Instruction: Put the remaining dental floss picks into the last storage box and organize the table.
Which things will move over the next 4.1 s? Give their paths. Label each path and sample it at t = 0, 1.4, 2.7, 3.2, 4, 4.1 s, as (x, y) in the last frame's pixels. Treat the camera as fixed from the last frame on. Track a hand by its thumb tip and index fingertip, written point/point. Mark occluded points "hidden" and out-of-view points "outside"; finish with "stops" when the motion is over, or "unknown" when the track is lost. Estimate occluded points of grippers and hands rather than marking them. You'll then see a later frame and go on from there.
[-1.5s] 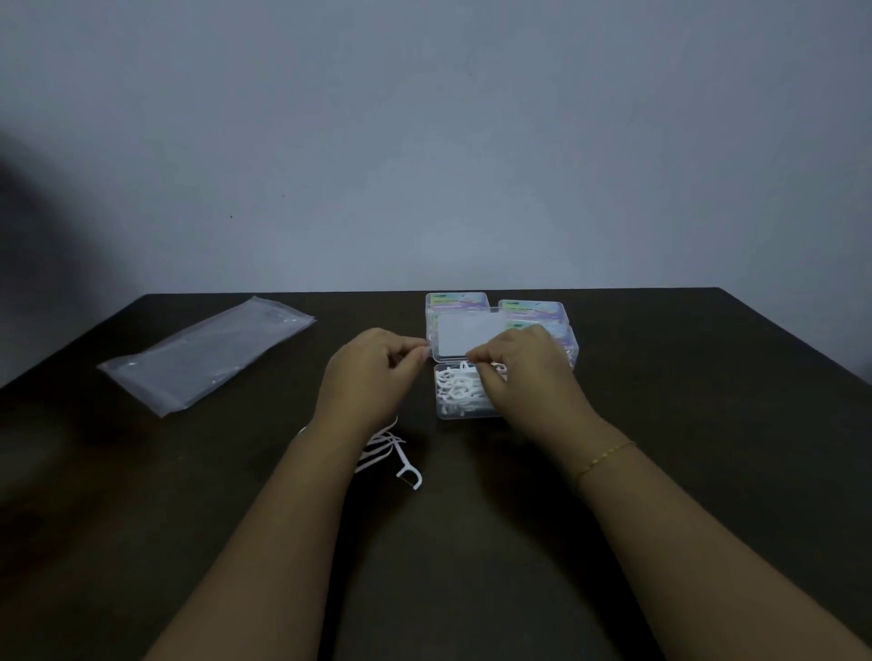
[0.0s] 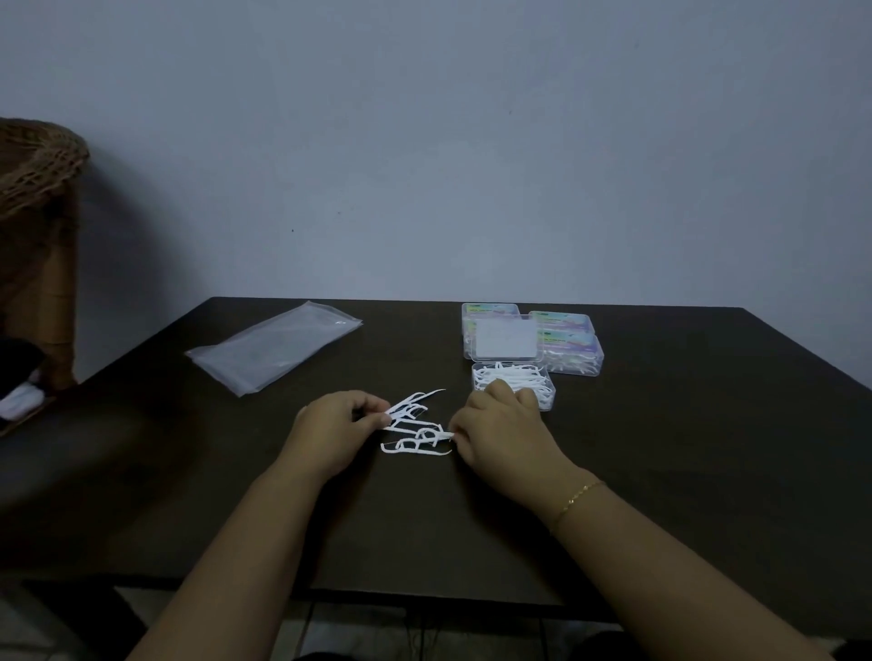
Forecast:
left hand: (390, 416)/(393, 411) (496, 352)/(494, 332) (509, 371)/(466, 339) (517, 384)/(482, 331) (517, 383)/(489, 328) (513, 378)/(484, 322)
right hand: (448, 417)/(439, 410) (560, 341)/(550, 339) (557, 348)/(543, 369) (539, 353)/(527, 346) (541, 347)/(534, 365) (542, 348)/(534, 367)

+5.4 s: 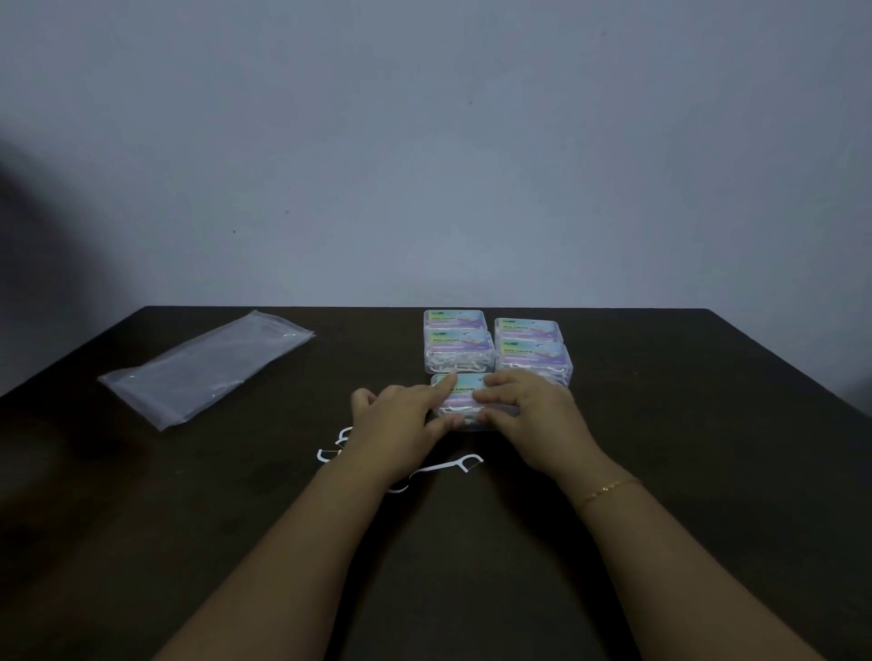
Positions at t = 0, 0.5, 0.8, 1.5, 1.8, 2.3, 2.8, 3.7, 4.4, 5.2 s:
clear floss pick box with pastel label: (466, 399) (509, 400) (541, 399) (627, 393) stops
clear floss pick box with pastel label: (534, 360) (534, 360) (534, 360) (526, 368) (483, 386) (444, 374) (446, 362) (447, 357) (463, 359) (463, 359)
clear floss pick box with pastel label: (454, 320) (454, 320) (454, 320) (454, 320) (454, 320) (454, 320) (454, 320) (385, 322) (367, 376) (459, 395)
left hand: (460, 401)/(456, 358) (502, 414)/(483, 354) (525, 409)/(511, 359) (505, 391)/(478, 346) (487, 402)/(478, 353) (443, 387)/(423, 337) (444, 369)/(447, 341) (425, 365)/(432, 333) (326, 367)/(325, 334) (454, 417)/(435, 381)
right hand: (478, 407)/(470, 387) (510, 397)/(503, 383) (549, 382)/(563, 368) (513, 388)/(518, 346) (490, 396)/(473, 378) (502, 371)/(505, 337) (496, 346)/(491, 304) (388, 314)/(404, 315) (370, 387)/(366, 374) (460, 408)/(453, 384)

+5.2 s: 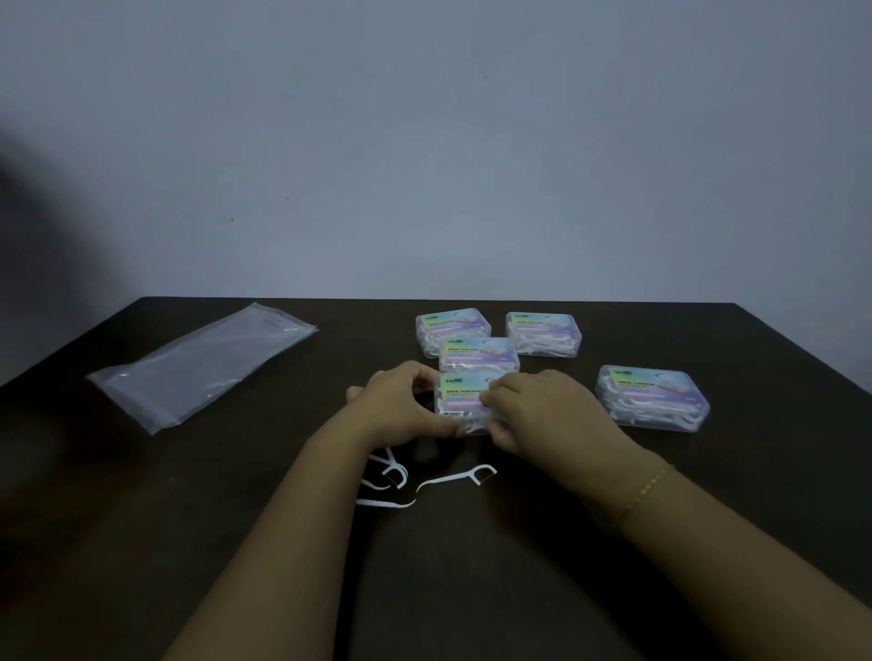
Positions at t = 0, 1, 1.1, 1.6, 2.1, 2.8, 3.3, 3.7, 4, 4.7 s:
bunch of white floss picks: (384, 477) (384, 477) (384, 477) (384, 477) (363, 489) (362, 482) (391, 442) (381, 415) (370, 381) (484, 322)
white floss pick: (458, 477) (458, 477) (458, 477) (458, 477) (443, 467) (444, 465) (467, 448) (506, 394) hidden hidden
left hand: (465, 423)/(444, 382) (473, 445)/(453, 380) (471, 445)/(451, 374) (379, 467)/(363, 388) (363, 483)/(371, 449) (373, 473)/(356, 458) (385, 423)/(384, 420) (372, 396)/(378, 380) (355, 381)/(360, 364) (470, 336)/(470, 322)
right hand: (472, 415)/(465, 387) (511, 359)/(509, 345) (511, 365)/(506, 349) (455, 471)/(439, 431) (459, 453)/(460, 450) (458, 463)/(463, 464) (475, 446)/(470, 443) (491, 381)/(483, 364) (515, 364)/(512, 343) (509, 363)/(497, 349)

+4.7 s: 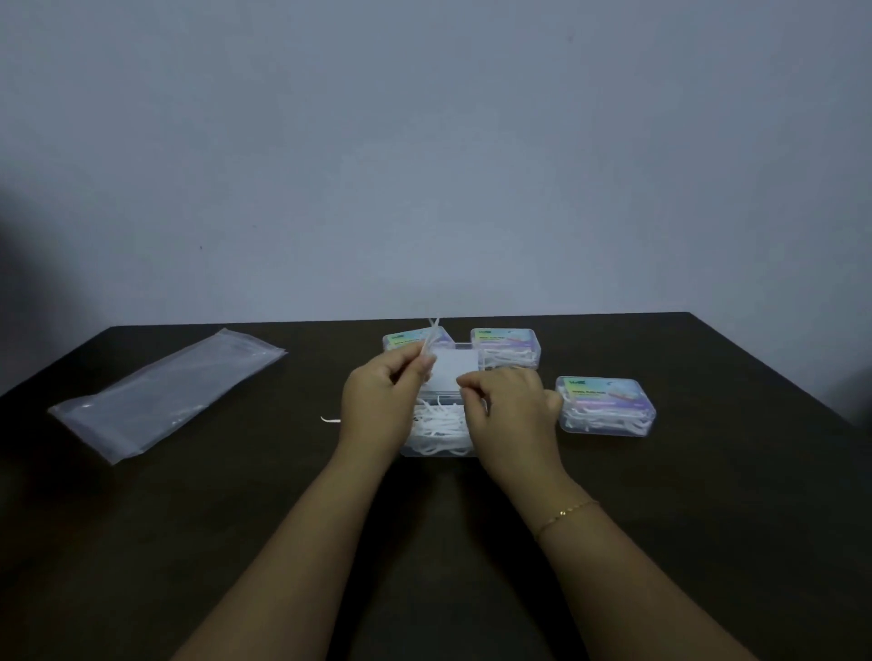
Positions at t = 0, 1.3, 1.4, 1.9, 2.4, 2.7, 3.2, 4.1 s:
white floss pick: (331, 420) (371, 437) (365, 442) (370, 435) (391, 382) (431, 405) hidden hidden
left hand: (427, 354)/(428, 340) (369, 435)/(360, 444) (369, 437)/(356, 445) (362, 446)/(347, 445) (383, 399)/(381, 404) (431, 396)/(431, 384) (426, 403)/(426, 396) (441, 449)/(437, 404)
right hand: (465, 378)/(454, 365) (474, 390)/(472, 386) (474, 388)/(472, 386) (478, 381)/(473, 385) (483, 374)/(478, 380) (480, 382)/(475, 385) (464, 407)/(463, 402) (494, 409)/(496, 433)

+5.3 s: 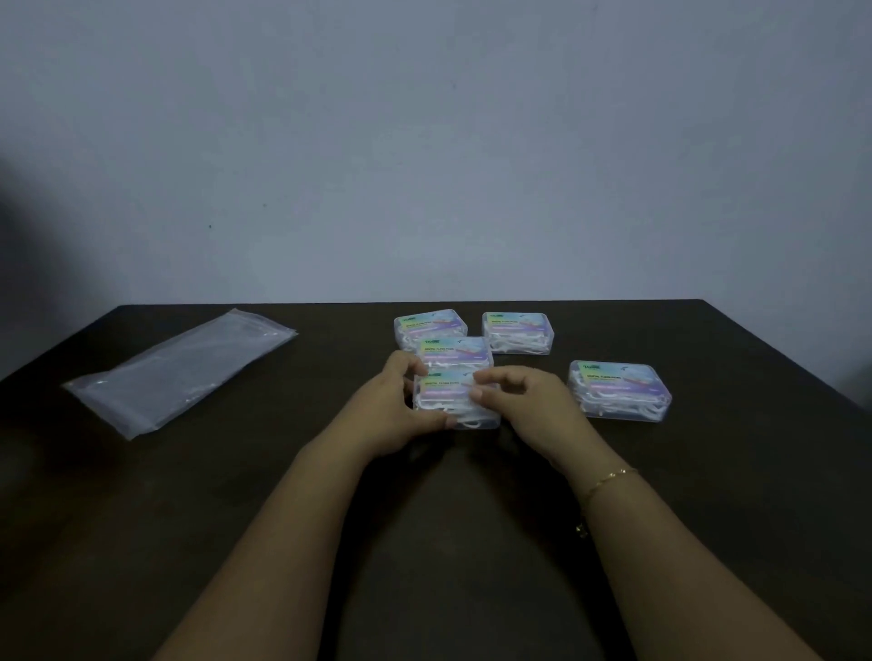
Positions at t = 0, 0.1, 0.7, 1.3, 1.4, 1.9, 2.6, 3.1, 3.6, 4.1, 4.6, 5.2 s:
clear floss pick box with pastel label: (455, 353) (455, 353) (455, 353) (455, 353) (455, 353) (455, 353) (450, 353) (492, 333) (495, 309) (484, 299) stops
clear floss pick box with pastel label: (429, 328) (429, 328) (429, 328) (431, 322) (426, 318) (381, 298) (374, 299) stops
clear floss pick box with pastel label: (518, 333) (518, 333) (518, 333) (515, 324) (498, 319) (433, 297) stops
left hand: (455, 417)/(429, 373) (454, 415)/(430, 382) (472, 406)/(441, 361) (450, 328)/(444, 314) (436, 321)/(436, 329) (393, 305)/(392, 299) (427, 315)/(434, 306) (449, 317)/(450, 317) (444, 327)/(445, 329) (441, 327)/(440, 336) (458, 330)/(458, 334) (472, 383)/(445, 383)
right hand: (472, 389)/(469, 373) (470, 396)/(466, 378) (478, 372)/(479, 343) (488, 326)/(499, 328) (478, 327)/(478, 330) (431, 300)/(422, 301) (437, 356)/(425, 338) (486, 320)/(493, 313) (474, 319)/(485, 293) (468, 320)/(476, 277) (485, 337)/(477, 292) (513, 380)/(556, 329)

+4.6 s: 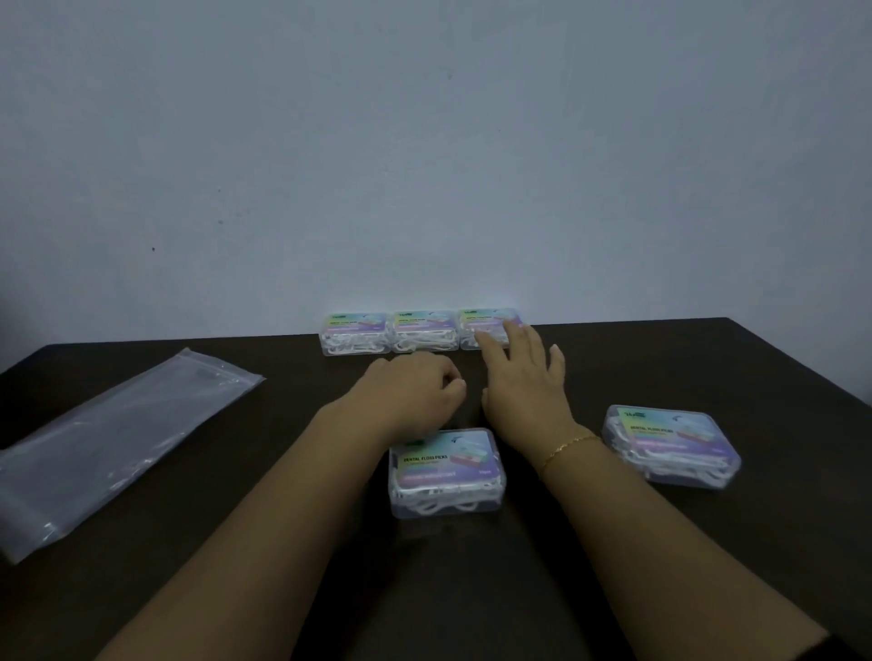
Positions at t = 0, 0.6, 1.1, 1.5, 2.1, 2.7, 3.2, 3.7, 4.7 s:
clear floss pick box with pastel label: (672, 444) (686, 451) (527, 404) (485, 383) (460, 354) stops
clear floss pick box with pastel label: (446, 472) (452, 475) (424, 409) (400, 396) (388, 358) stops
clear plastic bag: (113, 442) (113, 442) (113, 442) (113, 442) (113, 442) (113, 442) (113, 442) (113, 442) (158, 426)
left hand: (463, 374)/(461, 376) (487, 454)/(451, 449) (439, 445)/(434, 381) (430, 433)/(431, 371) (410, 386)/(413, 334) (407, 370)/(317, 304) (404, 367)/(311, 299) (346, 428)/(292, 373) (236, 434)/(212, 437)
right hand: (493, 378)/(482, 323) (533, 436)/(580, 369) (509, 410)/(519, 369) (477, 399)/(473, 359) (452, 368)/(448, 332) (444, 355)/(521, 293) (443, 359)/(524, 293) (393, 375)/(458, 296) (288, 443)/(331, 363)

